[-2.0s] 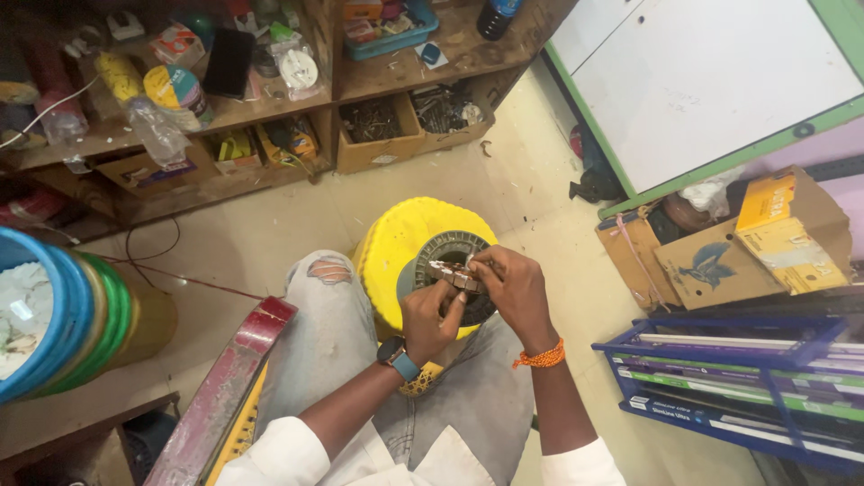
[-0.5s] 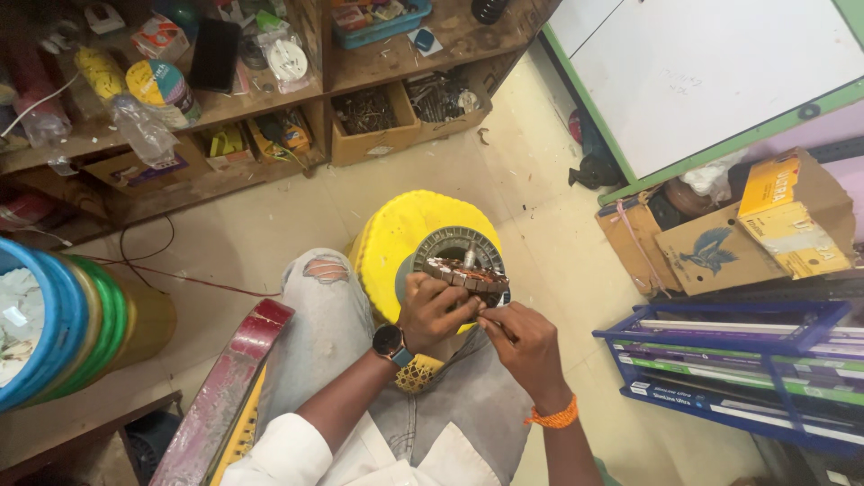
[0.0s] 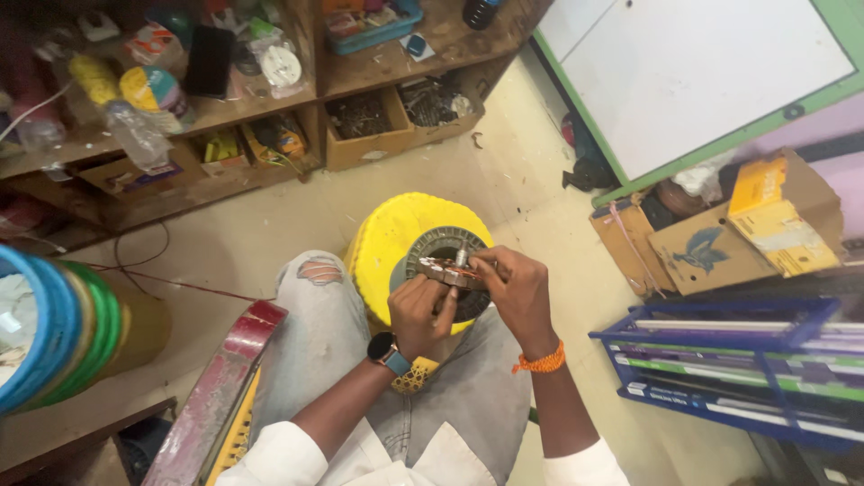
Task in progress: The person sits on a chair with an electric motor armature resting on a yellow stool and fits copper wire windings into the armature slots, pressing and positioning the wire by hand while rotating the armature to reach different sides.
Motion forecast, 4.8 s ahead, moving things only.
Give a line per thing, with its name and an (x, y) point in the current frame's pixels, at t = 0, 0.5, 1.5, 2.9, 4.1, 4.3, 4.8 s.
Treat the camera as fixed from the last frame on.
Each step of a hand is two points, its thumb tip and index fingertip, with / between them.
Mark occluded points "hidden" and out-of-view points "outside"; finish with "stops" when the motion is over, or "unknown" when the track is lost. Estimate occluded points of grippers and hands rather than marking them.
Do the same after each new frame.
left hand: (453, 291)/(444, 299) (465, 298)/(464, 283) (461, 307)/(463, 300) (465, 288)/(472, 271) (455, 293)/(447, 294) (464, 292)/(472, 275) (463, 295)/(474, 275)
right hand: (477, 260)/(478, 255) (494, 260)/(496, 257) (467, 326)/(469, 320) (482, 302)/(487, 296) (476, 256)/(479, 254) (491, 264)/(492, 262) (473, 302)/(477, 296)

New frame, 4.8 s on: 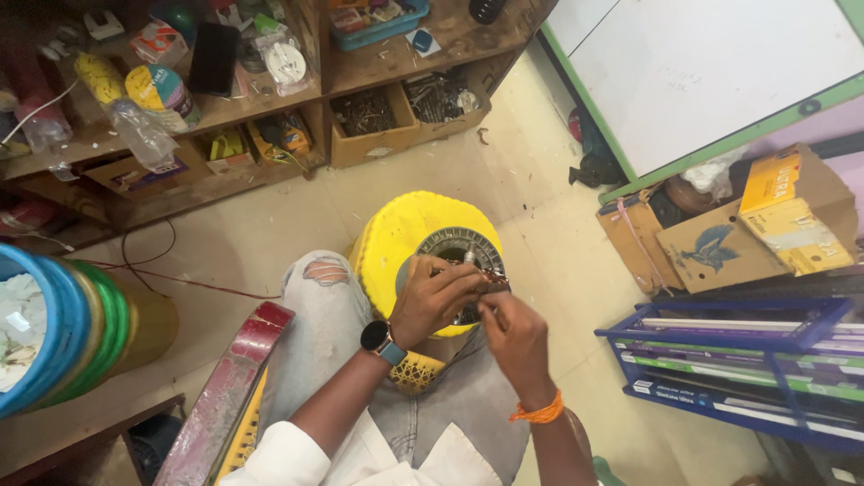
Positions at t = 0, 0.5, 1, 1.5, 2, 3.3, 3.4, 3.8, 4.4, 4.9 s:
left hand: (473, 300)/(484, 279) (463, 299)/(455, 307) (473, 304)/(472, 291) (478, 300)/(486, 281) (473, 297)/(481, 276) (473, 309)/(469, 303) (474, 307)/(472, 301) (472, 295)/(472, 300) stops
right hand: (482, 306)/(486, 301) (485, 304)/(488, 298) (493, 262)/(497, 259) (493, 300)/(496, 295) (482, 308)/(485, 306) (499, 302)/(503, 299) (494, 281)/(496, 276) (483, 264)/(484, 262) (496, 269)/(495, 271) (510, 273)/(509, 273)

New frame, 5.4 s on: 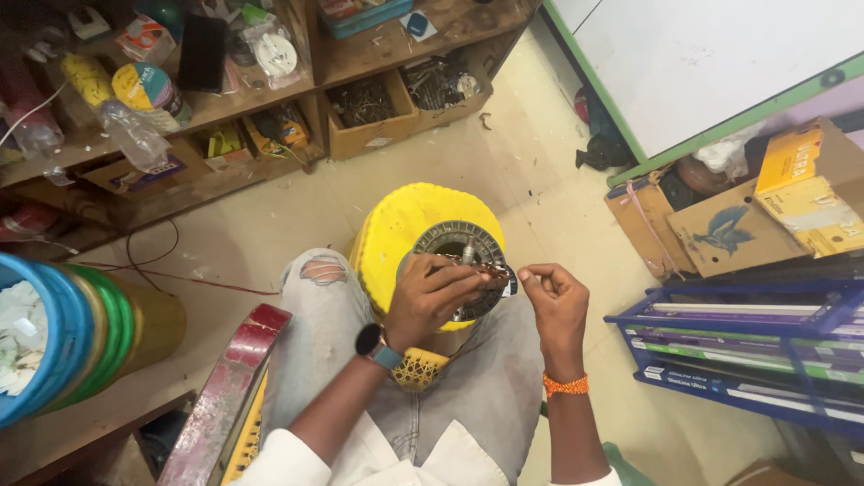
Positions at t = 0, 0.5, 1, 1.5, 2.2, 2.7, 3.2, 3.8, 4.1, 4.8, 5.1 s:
motor armature with copper windings: (471, 273) (469, 271) (458, 266) (462, 261) (466, 256) (468, 259) (470, 259) (478, 256) (475, 254) (464, 255) (462, 256)
right hand: (524, 273)/(524, 277) (496, 313)/(498, 310) (479, 316)/(480, 309) unknown

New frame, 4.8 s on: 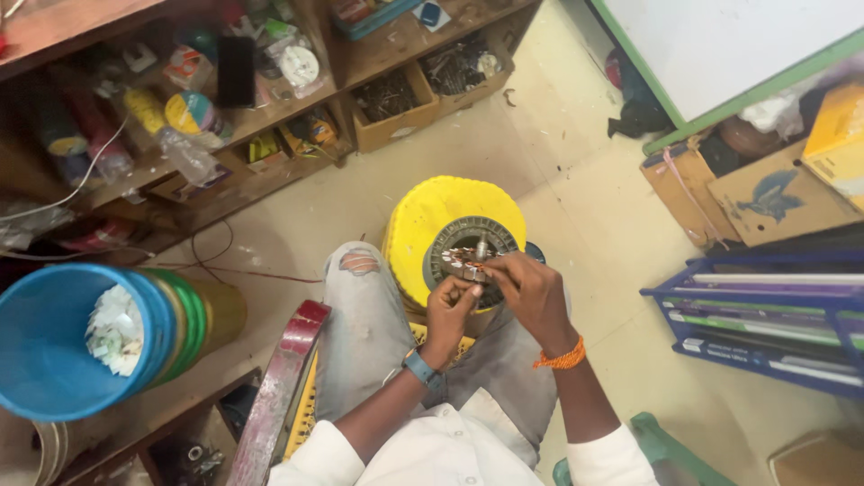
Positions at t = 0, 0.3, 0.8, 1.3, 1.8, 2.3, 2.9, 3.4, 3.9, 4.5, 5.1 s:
left hand: (480, 287)/(480, 290) (480, 280)/(478, 283) (486, 286)/(492, 268) (479, 289)/(487, 268) (480, 289)/(497, 282) (486, 300)/(481, 297) (477, 289)/(466, 279) (485, 290)/(486, 262) (480, 290)/(485, 264) (481, 292)/(488, 264) (480, 306)/(481, 298)
right hand: (491, 271)/(495, 266) (493, 253)/(496, 248) (519, 284)/(520, 280) (493, 298)/(496, 293) (500, 299)/(497, 296) (493, 299)/(497, 296) (484, 260)/(489, 255) (495, 257)/(497, 255) (506, 295)/(510, 291) (495, 295)/(498, 294) (495, 329)/(497, 322)

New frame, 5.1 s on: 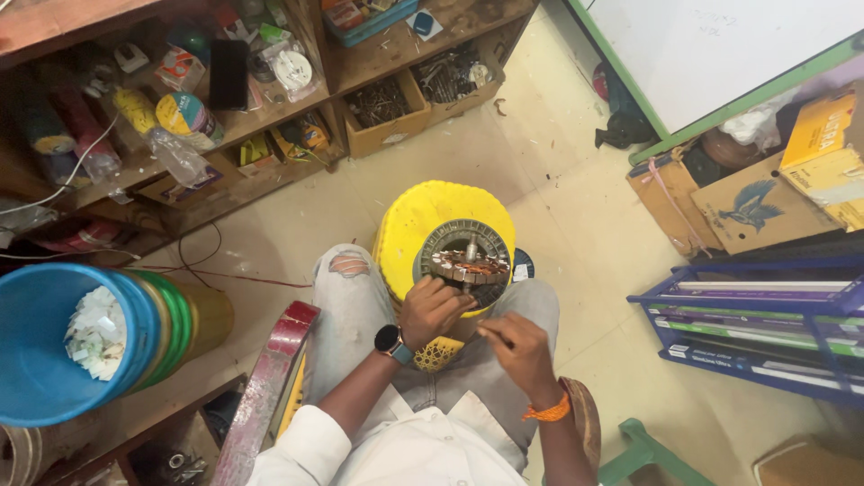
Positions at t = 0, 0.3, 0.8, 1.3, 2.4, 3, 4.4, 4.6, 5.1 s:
left hand: (468, 307)/(469, 300) (471, 299)/(469, 299) (471, 284)/(468, 288) (482, 291)/(489, 271) (481, 289)/(480, 266) (472, 291)/(482, 283) (480, 290)/(484, 271) stops
right hand: (482, 330)/(485, 324) (494, 283)/(495, 279) (501, 250)/(502, 244) (524, 287)/(525, 285) (492, 312)/(491, 305) (486, 314)/(484, 308) (505, 281)/(507, 276) (496, 292)/(498, 285) (486, 295)/(489, 289)

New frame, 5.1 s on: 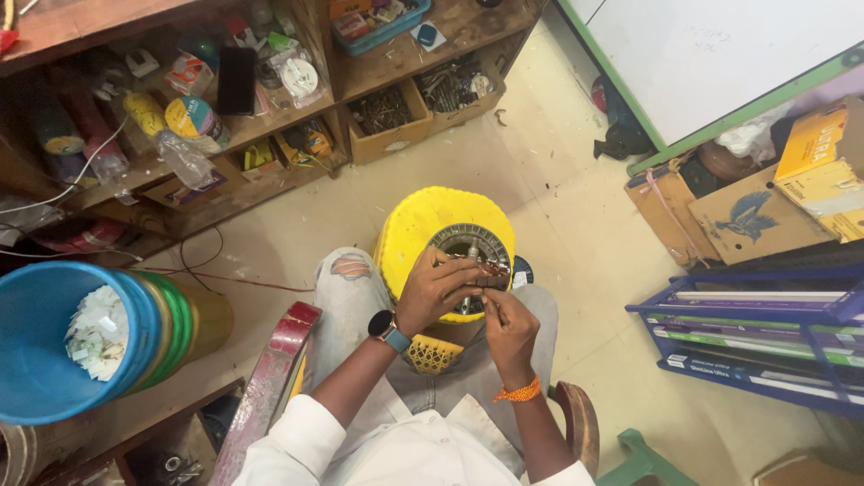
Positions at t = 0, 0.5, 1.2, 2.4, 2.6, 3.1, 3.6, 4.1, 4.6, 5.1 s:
left hand: (478, 292)/(481, 270) (478, 291)/(484, 269) (470, 297)/(467, 298) (479, 290)/(483, 274) (479, 290)/(486, 273) (472, 303)/(478, 296) (472, 296)/(470, 299) (471, 285)/(469, 292) (482, 291)/(481, 270) (476, 291)/(478, 268)
right hand: (486, 298)/(489, 291) (477, 299)/(478, 299) (491, 292)/(496, 290) (499, 294)/(499, 288) (488, 299)/(491, 292) (478, 312)/(481, 309) (493, 284)/(495, 279) (484, 253)/(486, 251) (513, 279)/(513, 279) (487, 305)/(489, 298)

